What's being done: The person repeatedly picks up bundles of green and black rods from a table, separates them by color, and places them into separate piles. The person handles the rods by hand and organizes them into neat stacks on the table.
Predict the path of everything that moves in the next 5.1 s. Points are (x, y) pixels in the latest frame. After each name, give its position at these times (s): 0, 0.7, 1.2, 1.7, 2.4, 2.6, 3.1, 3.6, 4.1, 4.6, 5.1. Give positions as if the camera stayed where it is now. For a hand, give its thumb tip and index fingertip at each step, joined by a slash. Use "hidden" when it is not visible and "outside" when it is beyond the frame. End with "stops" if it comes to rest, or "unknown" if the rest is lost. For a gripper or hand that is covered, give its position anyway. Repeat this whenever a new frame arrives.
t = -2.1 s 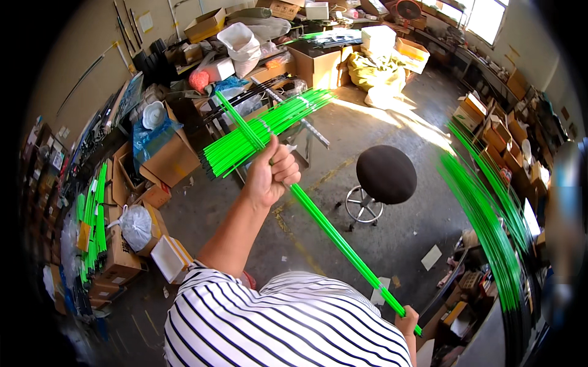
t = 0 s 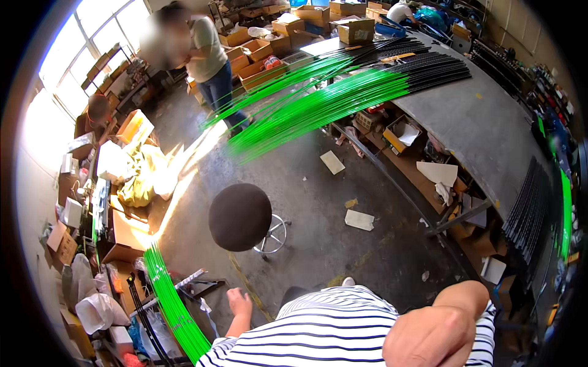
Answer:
large batch of green and black rods: (367, 97) (367, 97) (367, 97) (367, 97) (399, 73) (398, 78) (406, 89) (410, 99) (407, 101) (407, 100) (417, 95)
left hand: (246, 295)/(240, 291) (308, 189)/(307, 183) (356, 124)/(352, 109) (368, 126)/(361, 108) (366, 120)/(361, 100) (365, 125)/(363, 105) (385, 135)/(373, 112) (397, 136)/(379, 115) (392, 136)/(376, 117) (378, 129)/(360, 113) (382, 114)/(365, 100)

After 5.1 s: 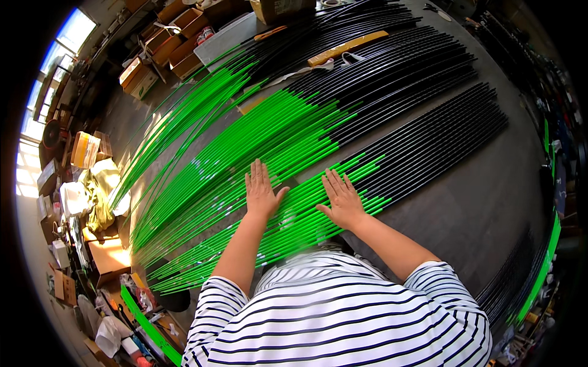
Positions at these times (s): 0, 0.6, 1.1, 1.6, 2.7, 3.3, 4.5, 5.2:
large batch of green and black rods: (335, 197) (334, 189) (333, 189) hidden (310, 201) (251, 227) (244, 238) (336, 185)
single green and black rod: hidden hidden (301, 144) (239, 93) hidden hidden hidden hidden
left hand: (288, 189)/(261, 164) (283, 196)/(259, 172) (261, 178)/(258, 170) (190, 136)/(191, 131) (201, 256)/(189, 247) (146, 281)/(144, 276) (160, 273)/(166, 254) (157, 272)/(158, 252)
right hand: (317, 204)/(325, 173) (310, 177)/(321, 148) (307, 178)/(313, 150) unknown

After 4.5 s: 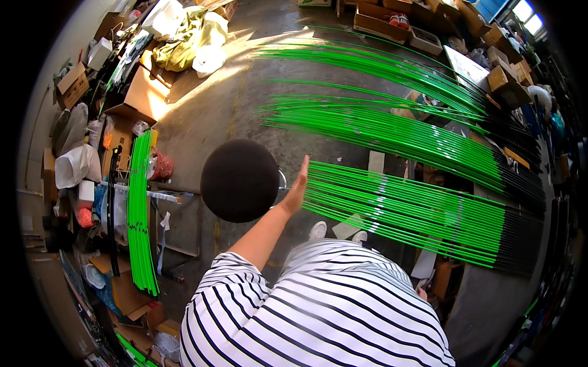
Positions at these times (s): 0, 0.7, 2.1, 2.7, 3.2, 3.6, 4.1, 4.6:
large batch of green and black rods: (446, 218) (476, 230) (494, 234) (496, 236) (492, 234) (495, 236) (493, 239) (497, 234)
left hand: (301, 173)/(305, 156) (294, 168)/(296, 147) (469, 221)/(474, 196) unknown
right hand: (417, 290)/(420, 287) (413, 286)/(417, 284) (469, 233)/(478, 220) (464, 240)/(473, 227) (468, 234)/(477, 221) (471, 232)/(479, 219) (466, 243)/(475, 230) (464, 243)/(475, 229)

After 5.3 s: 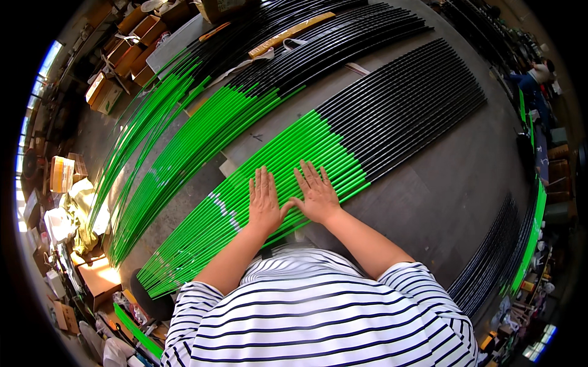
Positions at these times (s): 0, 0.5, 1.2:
large batch of green and black rods: (312, 167) (314, 173) (275, 169)
left hand: (292, 202)/(270, 173) (287, 247)/(268, 216) (268, 262)/(270, 257)
right hand: (292, 200)/(297, 170) (301, 216)/(308, 187) (320, 255)/(333, 231)

